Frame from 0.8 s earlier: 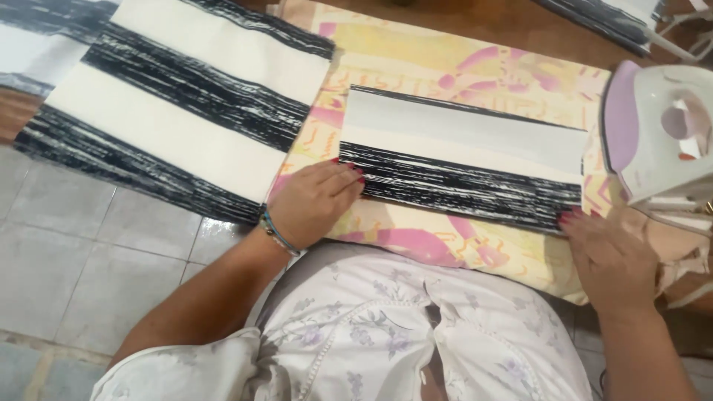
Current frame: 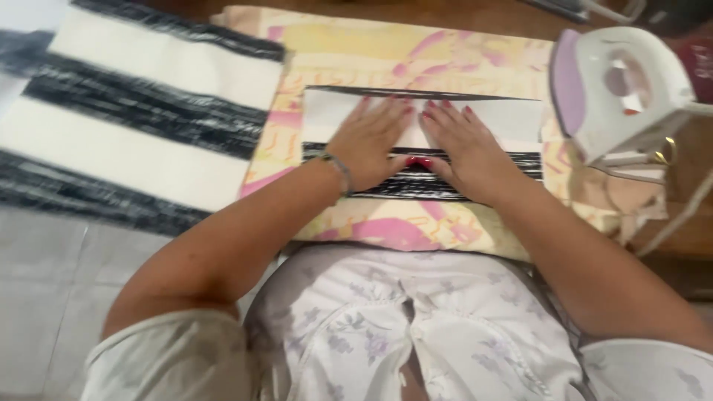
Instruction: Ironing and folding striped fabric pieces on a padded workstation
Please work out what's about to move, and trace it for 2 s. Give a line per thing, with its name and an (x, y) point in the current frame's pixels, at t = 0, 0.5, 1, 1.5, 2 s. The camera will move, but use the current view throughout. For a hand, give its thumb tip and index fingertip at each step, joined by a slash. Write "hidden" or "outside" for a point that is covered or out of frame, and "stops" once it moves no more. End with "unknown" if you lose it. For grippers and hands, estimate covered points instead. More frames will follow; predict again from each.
left hand: (411, 158)/(414, 112) (369, 141)/(350, 87) (354, 198)/(367, 186) (337, 203)/(341, 188) (329, 198)/(339, 190)
right hand: (428, 157)/(425, 114) (472, 141)/(508, 102) (517, 214)/(508, 199) (557, 214)/(554, 193) (538, 217)/(540, 199)

